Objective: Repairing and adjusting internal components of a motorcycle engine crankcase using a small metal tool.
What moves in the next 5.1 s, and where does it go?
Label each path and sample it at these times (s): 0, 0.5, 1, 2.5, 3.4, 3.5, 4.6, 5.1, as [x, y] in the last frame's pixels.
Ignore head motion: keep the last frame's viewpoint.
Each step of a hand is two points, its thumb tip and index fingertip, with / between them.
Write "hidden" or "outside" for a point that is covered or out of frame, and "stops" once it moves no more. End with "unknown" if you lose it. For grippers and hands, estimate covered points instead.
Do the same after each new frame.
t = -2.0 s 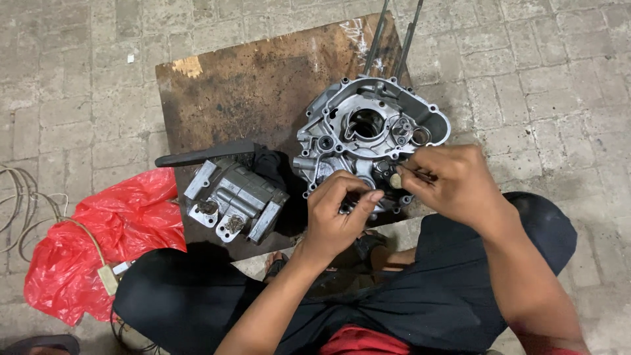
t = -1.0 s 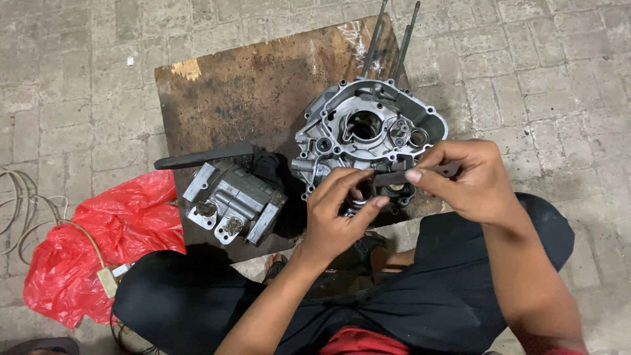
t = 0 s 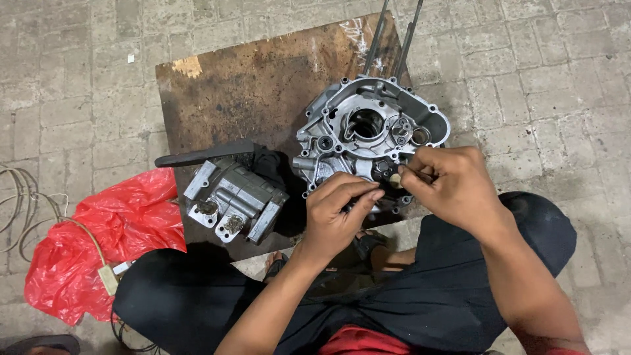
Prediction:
flat metal cutter blade: [418, 173] [422, 165] [417, 178] [422, 168] [418, 194] [417, 194] [414, 197] [416, 192]
left hand: [377, 191]/[377, 187] [382, 194]/[375, 186] [378, 194]/[373, 188] [375, 193]/[364, 197] stops
right hand: [404, 171]/[413, 182] [422, 162]/[421, 173] [415, 183]/[421, 180] [417, 172]/[423, 173] [415, 202]/[420, 199] [413, 201]/[418, 197] [407, 206]/[416, 206] [409, 199]/[413, 197]

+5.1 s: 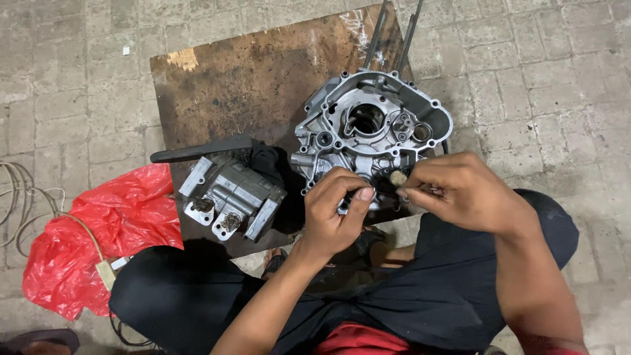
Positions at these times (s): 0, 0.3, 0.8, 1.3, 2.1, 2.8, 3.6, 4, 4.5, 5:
flat metal cutter blade: [418, 189] [417, 186] [417, 191] [415, 192] [414, 198] [410, 200] [415, 181] [419, 178] [404, 187] [393, 192]
left hand: [368, 191]/[367, 191] [369, 191]/[367, 191] [368, 190]/[366, 192] [366, 191]/[365, 193] [365, 192]/[365, 193] [366, 193]/[366, 193] [380, 194]/[374, 192] [368, 189]/[362, 197] [367, 191]/[353, 205] [372, 194]/[362, 197]
right hand: [411, 197]/[414, 195] [410, 195]/[414, 191] [408, 201]/[420, 199] [406, 206]/[413, 201] [408, 209]/[421, 210] [410, 212]/[420, 210] [413, 187]/[421, 180] [412, 187]/[414, 184] [407, 195]/[399, 185] [409, 215]/[399, 203]

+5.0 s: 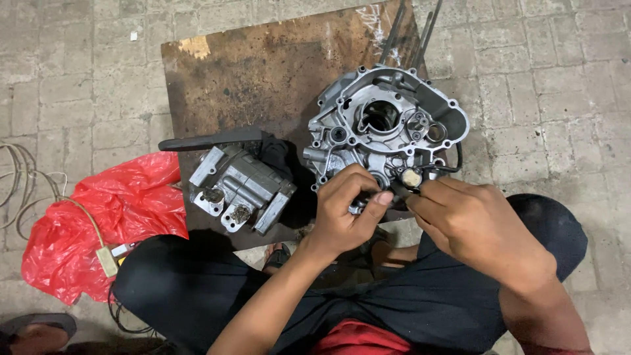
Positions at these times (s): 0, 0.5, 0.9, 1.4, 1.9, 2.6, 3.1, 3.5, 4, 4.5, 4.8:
flat metal cutter blade: [406, 192] [419, 198] [433, 195] [432, 196] [435, 184] [435, 185] [434, 189] [434, 190] [432, 191] [453, 168] [445, 171]
left hand: [388, 194]/[377, 195] [382, 187]/[381, 188] [390, 191]/[383, 189] [385, 188]/[384, 184] [388, 191]/[380, 181] [397, 200]/[388, 183] [395, 199]/[388, 187] [396, 201]/[387, 189] [398, 202]/[390, 192] [387, 189]/[386, 187] [395, 196]/[390, 190]
right hand: [421, 217]/[413, 203] [420, 209]/[408, 189] [434, 211]/[416, 182] [431, 211]/[414, 181] [436, 195]/[422, 175] [437, 194]/[424, 177] [435, 197]/[423, 181] [435, 198]/[424, 184] [438, 203]/[426, 194] [450, 183]/[441, 160] [444, 183]/[435, 165]

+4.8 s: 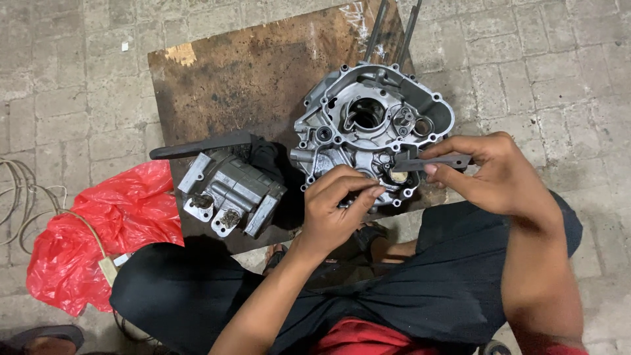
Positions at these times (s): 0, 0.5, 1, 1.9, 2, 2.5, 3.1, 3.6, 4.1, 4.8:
flat metal cutter blade: [432, 163] [431, 165] [431, 164] [434, 170] [435, 166] [430, 168] [430, 162] [433, 163] [415, 174] [432, 148]
left hand: [382, 191]/[376, 186] [384, 194]/[376, 186] [384, 194]/[374, 186] [384, 194]/[376, 186] [384, 194]/[376, 187] [381, 190]/[375, 186] [379, 191]/[374, 182] [373, 185]/[373, 186] [378, 188]/[373, 182] [369, 182]/[370, 163]
right hand: [431, 175]/[421, 158] [431, 176]/[420, 161] [433, 175]/[421, 160] [437, 180]/[423, 167] [437, 175]/[425, 161] [433, 178]/[420, 163] [436, 174]/[425, 160] [433, 174]/[430, 159] [420, 181]/[420, 170] [430, 157]/[437, 147]

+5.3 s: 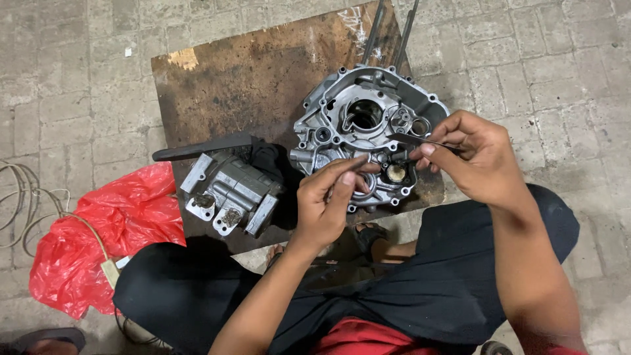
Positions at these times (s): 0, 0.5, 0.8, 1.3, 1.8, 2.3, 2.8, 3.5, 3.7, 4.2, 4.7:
flat metal cutter blade: [426, 142] [448, 114] [445, 122] [445, 109] [449, 111] [422, 125] [424, 129] [378, 194] [374, 194] [369, 200] [364, 197]
silver engine crankcase with long studs: [368, 134] [367, 139] [369, 146] [363, 153] [367, 147] [353, 115] [353, 110] [361, 101] stops
left hand: [355, 176]/[366, 158] [360, 166]/[327, 120] [339, 150]/[299, 118] [329, 132]/[304, 116] [331, 127]/[309, 110] [331, 94]/[317, 75] [352, 120]/[332, 69] [362, 155]/[354, 101] [363, 157]/[355, 103] [363, 161]/[365, 114] [362, 156]/[360, 108]
right hand: [426, 152]/[432, 143] [448, 123]/[441, 112] [434, 127]/[425, 123] [418, 125]/[438, 130] [426, 134]/[435, 132] [408, 143]/[410, 142] [412, 137]/[423, 149] [387, 205]/[392, 204] [383, 202]/[387, 200] [379, 207]/[384, 207] [376, 209]/[374, 199]

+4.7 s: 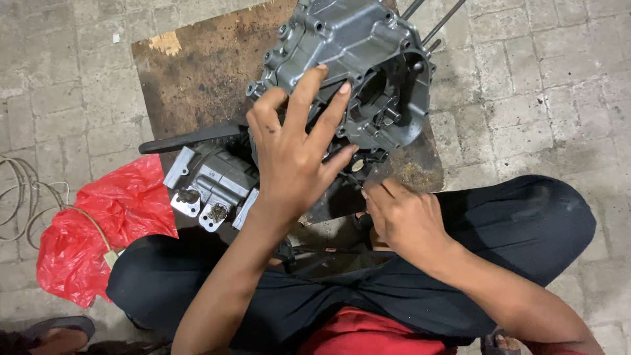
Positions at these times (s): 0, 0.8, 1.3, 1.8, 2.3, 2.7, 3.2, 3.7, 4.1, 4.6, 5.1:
left hand: [354, 143]/[347, 90] [355, 144]/[353, 95] [357, 141]/[352, 94] [355, 147]/[352, 98] [355, 145]/[352, 99] [354, 149]/[354, 99] stops
right hand: [372, 198]/[370, 187] [378, 194]/[368, 181] [378, 192]/[371, 185] [376, 200]/[362, 177] [378, 199]/[365, 181] [378, 201]/[367, 188] [377, 200]/[365, 181] [376, 200]/[369, 192] [378, 195]/[372, 186] [370, 197]/[365, 185] [376, 197]/[366, 177]

